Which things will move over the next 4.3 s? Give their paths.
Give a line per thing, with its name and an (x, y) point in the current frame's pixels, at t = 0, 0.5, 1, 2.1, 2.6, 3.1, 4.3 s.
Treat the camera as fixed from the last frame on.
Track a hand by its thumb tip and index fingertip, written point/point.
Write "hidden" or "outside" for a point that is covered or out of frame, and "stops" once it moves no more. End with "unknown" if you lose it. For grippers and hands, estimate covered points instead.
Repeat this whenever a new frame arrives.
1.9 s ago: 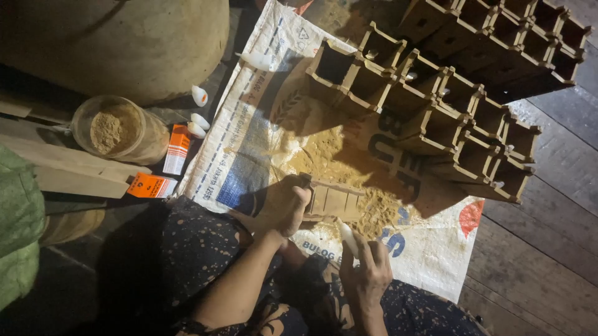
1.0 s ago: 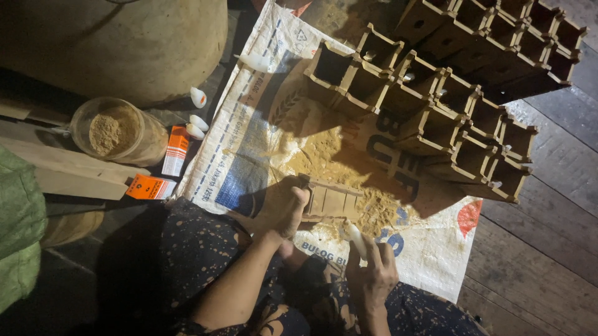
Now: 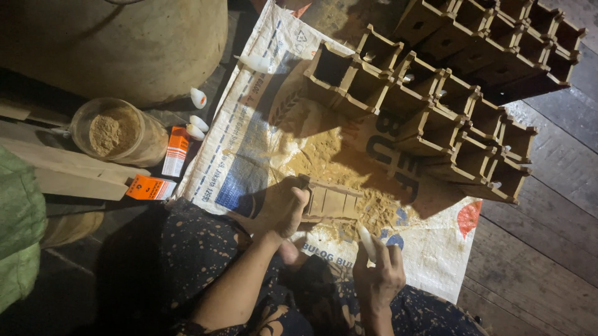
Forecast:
slotted brown wooden box: (328, 202) (328, 201) (329, 202) (329, 201) (332, 199) (324, 194) (338, 211)
white plastic glue bottle: (367, 244) (350, 240) (348, 240) (344, 240) (379, 233) (440, 237) (429, 230)
left hand: (303, 187)/(313, 186) (276, 181)/(273, 187) (284, 182)/(299, 186) (226, 199)/(274, 181) (278, 181)/(281, 181) (316, 211)/(315, 197) (321, 250)/(315, 255)
right hand: (366, 242)/(373, 236) (350, 241)/(356, 235) (347, 242)/(353, 234) (340, 241)/(348, 233) (373, 241)/(385, 233) (430, 237)/(440, 240) (409, 231)/(386, 221)

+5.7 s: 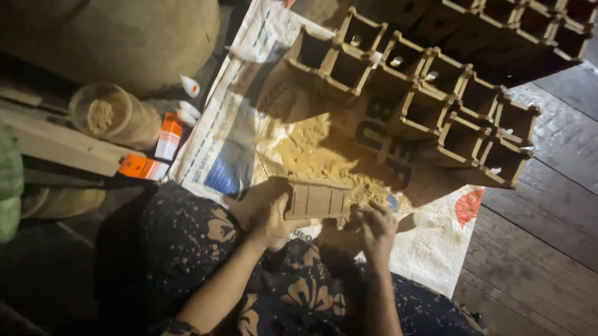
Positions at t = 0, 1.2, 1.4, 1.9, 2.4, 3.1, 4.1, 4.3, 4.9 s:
slotted brown wooden box: (318, 200) (325, 209) (326, 209) (323, 202) (323, 202) (328, 201) stops
left hand: (300, 225)/(297, 210) (318, 232)/(313, 214) (317, 233)/(311, 214) (314, 223)/(315, 204) (314, 224)/(313, 201) (319, 222)/(311, 199) (324, 224)/(321, 208) (323, 228)/(321, 201) (314, 224)/(320, 203)
right hand: (359, 218)/(359, 214) (339, 230)/(351, 222) (342, 227)/(354, 215) (328, 236)/(338, 214) (352, 230)/(353, 229) (329, 226)/(331, 212) (366, 225)/(366, 229) (360, 219)/(363, 223) (326, 225)/(321, 215)

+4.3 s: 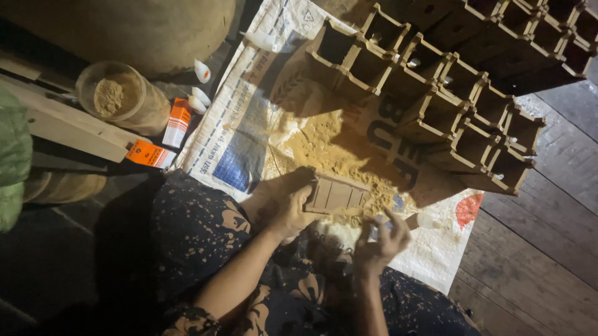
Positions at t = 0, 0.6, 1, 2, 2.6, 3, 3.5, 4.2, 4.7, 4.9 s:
slotted brown wooden box: (336, 195) (337, 196) (338, 196) (343, 198) (341, 195) (342, 196) (347, 199) stops
left hand: (330, 220)/(329, 193) (319, 215)/(327, 195) (335, 215)/(330, 201) (322, 217)/(328, 202) (325, 214)/(319, 192) (329, 214)/(323, 203) (328, 216)/(333, 206) (324, 218)/(329, 206) (327, 215)/(330, 208) (328, 220)/(329, 202)
right hand: (366, 213)/(368, 218) (332, 217)/(330, 208) (368, 227)/(368, 217) (326, 221)/(329, 214) (378, 218)/(380, 215) (371, 221)/(369, 222) (329, 210)/(333, 210) (320, 222)/(323, 210) (329, 225)/(336, 205) (338, 227)/(342, 212)

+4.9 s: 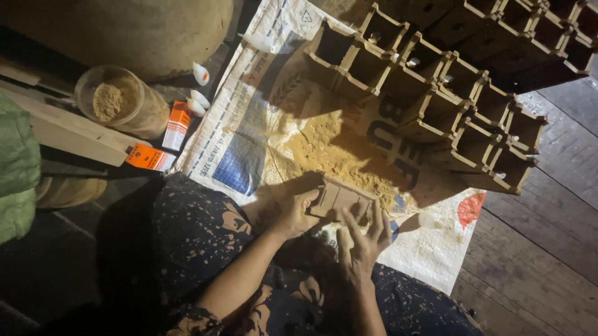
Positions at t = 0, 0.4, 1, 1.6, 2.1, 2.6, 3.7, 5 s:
left hand: (327, 219)/(327, 202) (327, 218)/(326, 196) (325, 219)/(318, 189) (328, 221)/(333, 202) (324, 224)/(320, 203) (325, 224)/(322, 205) (327, 217)/(326, 208) (340, 209)/(319, 208)
right hand: (337, 227)/(340, 211) (337, 231)/(344, 211) (370, 222)/(369, 211) (367, 218)/(365, 214) (353, 221)/(364, 215) (349, 226)/(375, 209) (332, 232)/(341, 212) (375, 220)/(374, 216)

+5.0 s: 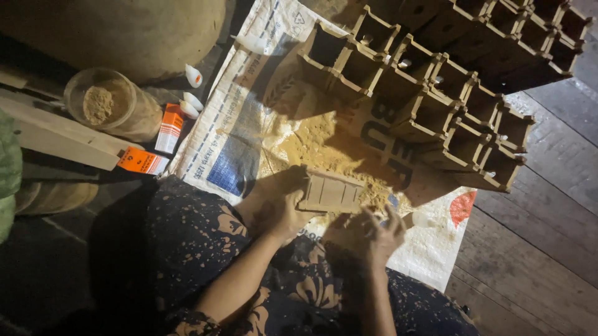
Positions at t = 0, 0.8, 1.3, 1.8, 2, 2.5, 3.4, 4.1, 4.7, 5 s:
slotted brown wooden box: (332, 192) (334, 199) (336, 200) (335, 199) (335, 195) (338, 196) (330, 189) (335, 196) (333, 193) (312, 173)
left hand: (334, 207)/(312, 207) (319, 214)/(308, 213) (322, 216)/(313, 213) (316, 212)/(307, 210) (321, 213)/(315, 208) (317, 213)/(313, 210) (323, 208)/(311, 207) (322, 204)/(309, 209) (316, 211)/(308, 209) (296, 200)/(281, 196)
right hand: (368, 217)/(367, 213) (354, 221)/(363, 213) (356, 221)/(366, 207) (355, 226)/(372, 206) (340, 229)/(349, 209) (311, 226)/(317, 212) (358, 216)/(360, 217) (331, 218)/(332, 213) (312, 226)/(315, 212) (360, 216)/(375, 207)

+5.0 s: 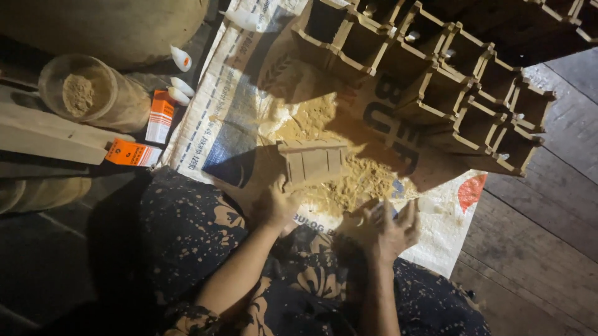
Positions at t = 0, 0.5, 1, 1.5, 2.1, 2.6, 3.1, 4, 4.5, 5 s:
slotted brown wooden box: (314, 163) (318, 169) (332, 180) (339, 186) (341, 186) (340, 188) (338, 188) (333, 179) (335, 184) (335, 184)
left hand: (298, 191)/(282, 188) (296, 197)/(293, 192) (325, 199)/(310, 199) (326, 205)/(312, 203) (326, 209)/(310, 204) (313, 205)/(308, 203) (319, 202)/(310, 203) (328, 200)/(309, 200) (325, 201)/(309, 202) (320, 203)/(308, 195)
right hand: (364, 207)/(380, 198) (357, 201)/(349, 196) (364, 199)/(368, 202) (315, 207)/(316, 200) (314, 214)/(316, 199) (306, 219)/(306, 202) (319, 222)/(327, 200) (360, 213)/(359, 208) (358, 209)/(360, 208) (357, 209)/(371, 201)

